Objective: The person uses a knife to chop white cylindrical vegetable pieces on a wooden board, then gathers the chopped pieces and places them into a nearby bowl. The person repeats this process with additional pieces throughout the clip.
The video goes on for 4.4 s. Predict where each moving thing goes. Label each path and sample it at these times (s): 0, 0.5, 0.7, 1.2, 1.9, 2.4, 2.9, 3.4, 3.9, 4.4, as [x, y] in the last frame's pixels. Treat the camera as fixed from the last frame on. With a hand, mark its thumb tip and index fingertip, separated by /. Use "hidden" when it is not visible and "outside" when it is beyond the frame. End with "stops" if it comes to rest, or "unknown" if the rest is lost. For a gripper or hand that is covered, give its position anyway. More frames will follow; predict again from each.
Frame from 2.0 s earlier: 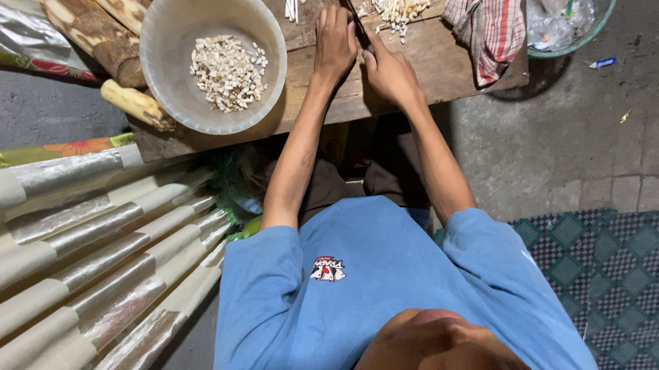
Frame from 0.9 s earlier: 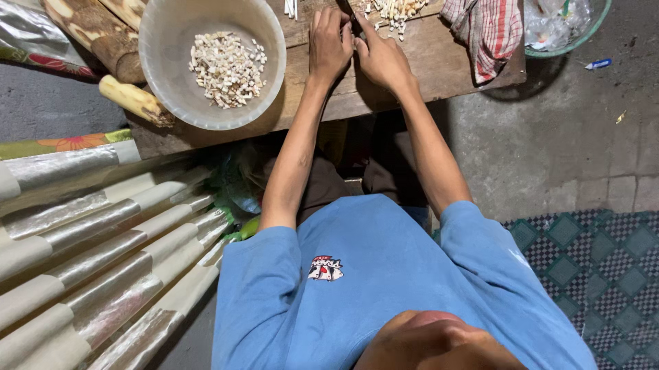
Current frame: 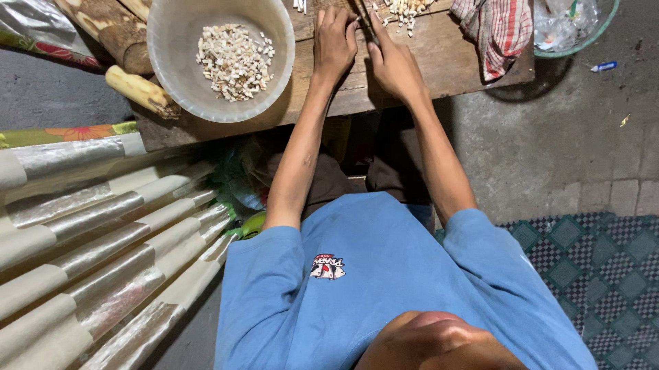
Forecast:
kitchen knife: [367, 23] [359, 21] [362, 30] [366, 26] [355, 18] [362, 7] [340, 24] [355, 8] [350, 3] [348, 8]
short white vegetable sticks: hidden hidden hidden hidden hidden hidden [331, 31] [350, 11] hidden hidden
left hand: [350, 21]/[350, 17] [350, 24]/[349, 19] [349, 23]/[347, 19] [350, 22]/[347, 19] [352, 27]/[350, 23] [358, 25]/[357, 18] [337, 29]/[332, 21] [344, 13]/[340, 10] stops
right hand: [370, 45]/[373, 5] [364, 44]/[365, 7] [370, 59]/[371, 22] [372, 58]/[375, 21] [369, 57]/[369, 21] [372, 53]/[371, 17] [355, 64]/[355, 30] [364, 51]/[369, 13] [358, 36]/outside [352, 28]/outside

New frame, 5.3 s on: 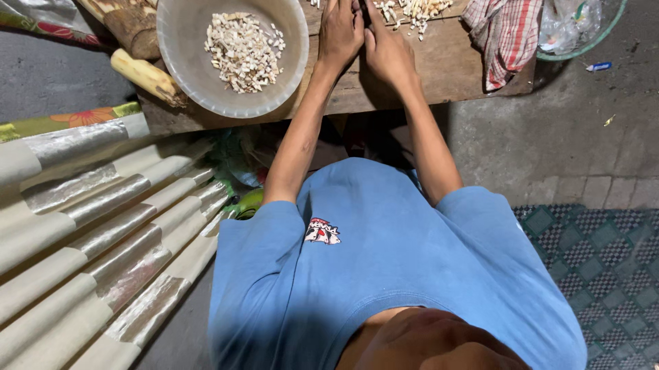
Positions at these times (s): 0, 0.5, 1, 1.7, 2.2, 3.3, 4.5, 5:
kitchen knife: [364, 10] [366, 14] [397, 13] [391, 18] [383, 23] [379, 6] hidden hidden
bunch of white vegetable sticks: [315, 3] [315, 3] [338, 6] [370, 11] [370, 8] outside hidden hidden
left hand: [357, 14]/[354, 1] [359, 11]/[353, 5] outside [358, 19]/[354, 12] [360, 18]/[360, 7] [355, 21]/[360, 6] [364, 19]/[360, 10] unknown
right hand: [369, 35]/outside [371, 39]/[375, 2] [396, 39]/[406, 7] [390, 45]/[400, 12] [383, 40]/[392, 5] [379, 18]/outside [370, 10]/[375, 10] unknown

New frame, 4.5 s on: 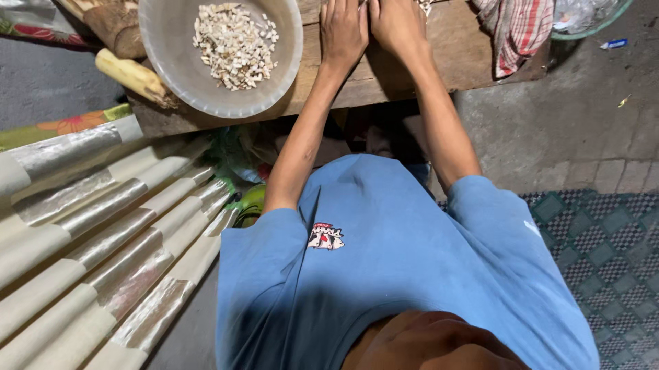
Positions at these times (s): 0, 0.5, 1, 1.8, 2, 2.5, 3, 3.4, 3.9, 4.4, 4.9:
kitchen knife: hidden hidden [381, 14] [374, 11] [375, 1] [377, 14] [383, 16] outside [375, 2] [374, 6] [374, 10]

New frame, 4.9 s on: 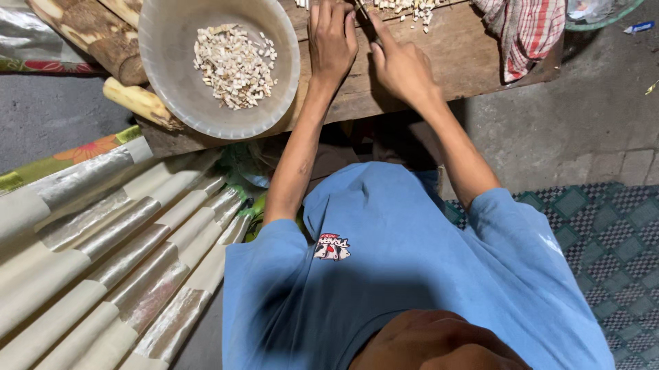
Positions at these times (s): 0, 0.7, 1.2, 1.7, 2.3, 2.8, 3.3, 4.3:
kitchen knife: [366, 18] [360, 21] [369, 11] [370, 31] [407, 13] [402, 15] [398, 16] [378, 7]
bunch of white vegetable sticks: [302, 3] [302, 3] [302, 3] hidden hidden hidden hidden outside
left hand: [350, 14]/[347, 9] [349, 14]/[343, 8] [365, 14]/outside outside outside outside outside [358, 4]/outside
right hand: [375, 45]/[374, 6] [369, 43]/[365, 9] [376, 35]/outside [386, 65]/[388, 28] [403, 31]/outside [397, 35]/outside [396, 39]/[405, 0] [384, 36]/outside

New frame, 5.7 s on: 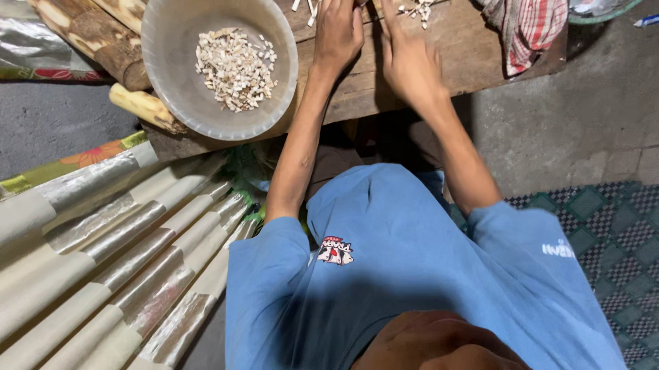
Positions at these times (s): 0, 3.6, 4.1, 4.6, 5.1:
right hand: [386, 39]/[388, 9] [367, 19]/[370, 16] [369, 6]/[372, 6] [372, 18]/outside [373, 35]/outside

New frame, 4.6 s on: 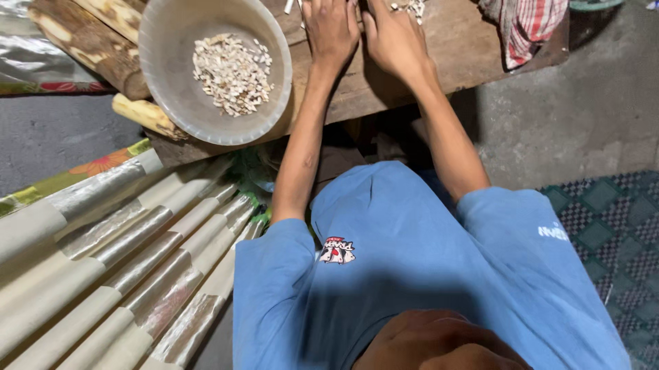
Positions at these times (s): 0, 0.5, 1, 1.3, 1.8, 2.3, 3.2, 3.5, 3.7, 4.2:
kitchen knife: [364, 6] [360, 11] [386, 5] [373, 23] [367, 17] [358, 17] [355, 12] [365, 13] [351, 19] [352, 16]
white vegetable stick: [301, 5] [301, 5] [301, 5] [316, 4] [341, 3] [343, 7] [335, 7] [337, 10] stops
left hand: [352, 2]/outside [351, 5]/outside [363, 13]/outside [346, 6]/outside [334, 2]/outside [337, 11]/[331, 0] [332, 12]/[325, 3] [334, 10]/[329, 4] [334, 9]/[330, 3] [334, 14]/outside
right hand: [365, 19]/outside [368, 36]/outside [386, 33]/outside [381, 53]/[386, 5] [376, 49]/[378, 5] [366, 36]/[364, 0] [370, 36]/[367, 2] [366, 25]/outside [366, 47]/[363, 10] [365, 40]/[363, 3]

